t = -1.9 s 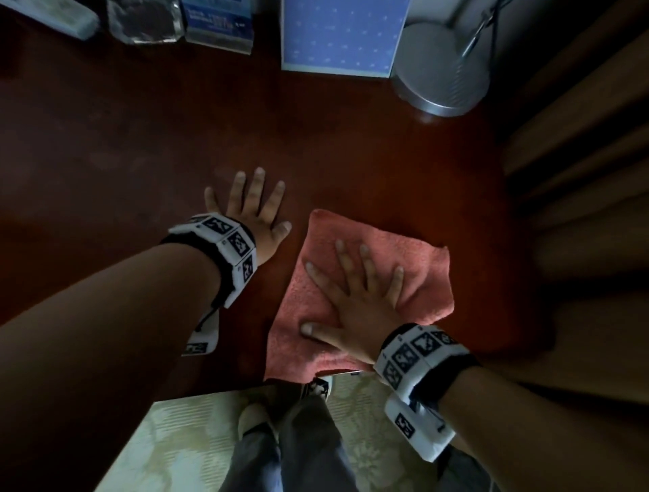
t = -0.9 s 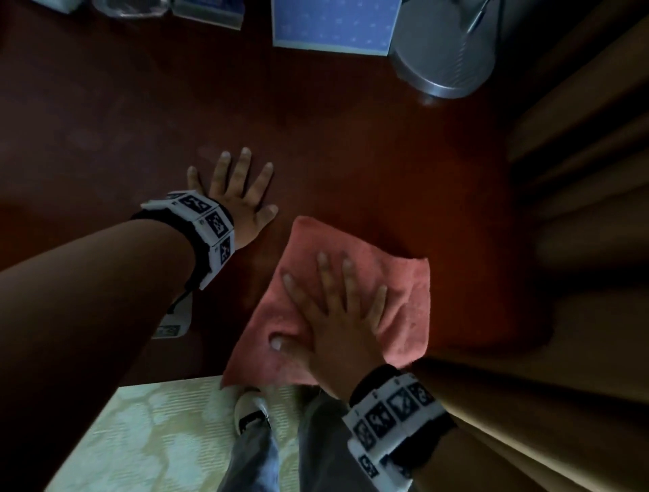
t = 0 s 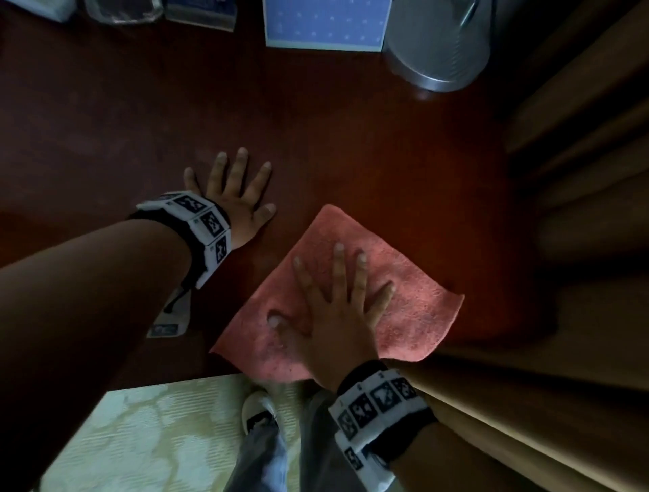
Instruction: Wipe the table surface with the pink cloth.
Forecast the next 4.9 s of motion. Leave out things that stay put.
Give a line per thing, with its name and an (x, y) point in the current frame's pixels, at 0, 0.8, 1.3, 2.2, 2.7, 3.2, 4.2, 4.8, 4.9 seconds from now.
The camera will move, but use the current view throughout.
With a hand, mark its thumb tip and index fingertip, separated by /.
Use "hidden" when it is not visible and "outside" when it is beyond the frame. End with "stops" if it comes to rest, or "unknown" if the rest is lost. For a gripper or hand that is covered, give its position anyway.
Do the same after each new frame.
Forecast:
pink cloth: (337, 302) (406, 258) (400, 172) (400, 195) (420, 146) (440, 166) (460, 207) (446, 266) (447, 247)
left hand: (273, 203)/(265, 162) (317, 158)/(305, 120) (317, 158)/(303, 121) (315, 158)/(306, 120) (315, 159)/(306, 120) (316, 161)/(306, 121) (318, 157)/(307, 120) (335, 197)/(322, 156) (335, 202)/(319, 163)
right hand: (272, 313)/(298, 256) (346, 249)/(373, 197) (347, 148)/(367, 113) (349, 190)/(362, 145) (371, 128)/(395, 89) (398, 157)/(427, 116) (419, 198)/(450, 153) (388, 256)/(416, 203) (388, 233)/(416, 185)

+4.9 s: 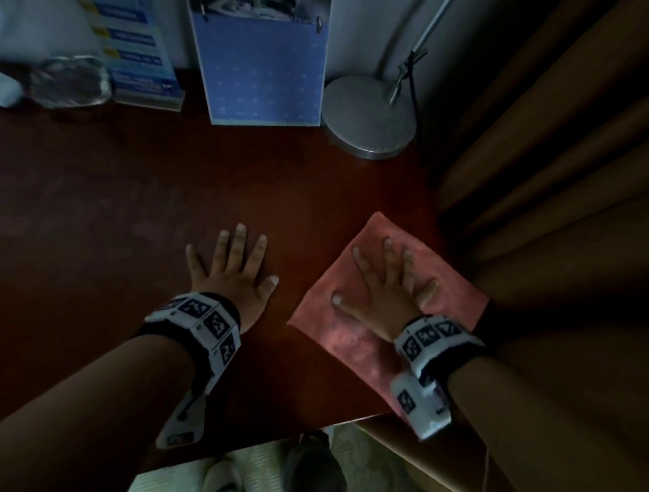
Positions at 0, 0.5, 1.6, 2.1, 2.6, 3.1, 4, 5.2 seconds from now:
pink cloth: (387, 309) (382, 231) (398, 383) (286, 399) (283, 298) (193, 249) (108, 225) (202, 378)
left hand: (275, 270)/(260, 232) (276, 273)/(261, 234) (267, 282)/(261, 239) (122, 341)/(119, 284) (90, 341)/(87, 286) (89, 340)/(98, 316) (34, 358)/(56, 300) (32, 352)/(51, 293)
right hand: (330, 298)/(356, 249) (340, 218)/(365, 190) (355, 387)/(398, 334) (203, 408)/(273, 333) (211, 275)/(252, 230) (122, 247)/(138, 203) (39, 230)/(45, 190) (145, 371)/(190, 319)

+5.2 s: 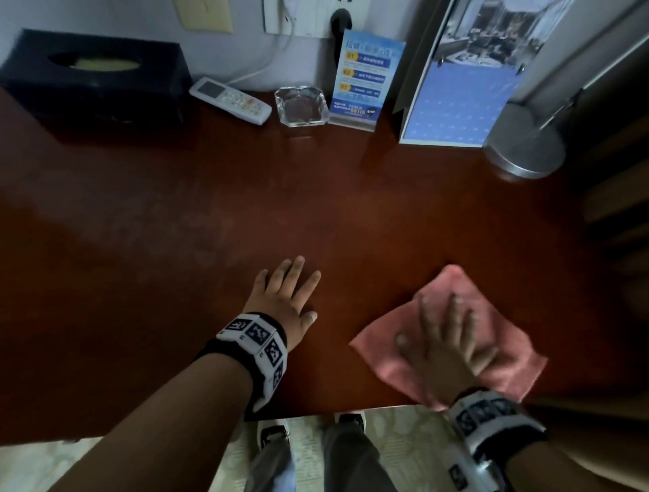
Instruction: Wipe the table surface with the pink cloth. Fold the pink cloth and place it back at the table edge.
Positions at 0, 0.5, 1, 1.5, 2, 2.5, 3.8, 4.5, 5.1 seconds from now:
pink cloth: (448, 340) (365, 290) (236, 213) (301, 239) (344, 337) (320, 352) outside outside outside
left hand: (315, 309)/(318, 268) (249, 304)/(237, 257) (257, 301)/(238, 262) (251, 290)/(242, 260) (297, 307)/(282, 287) (246, 323)/(240, 314) outside outside outside
right hand: (397, 332)/(424, 296) (313, 267)/(330, 235) (177, 240)/(175, 201) (260, 250)/(272, 208) (307, 321)/(325, 285) (350, 289)/(331, 253) (113, 130)/(100, 124) outside (3, 92)/outside

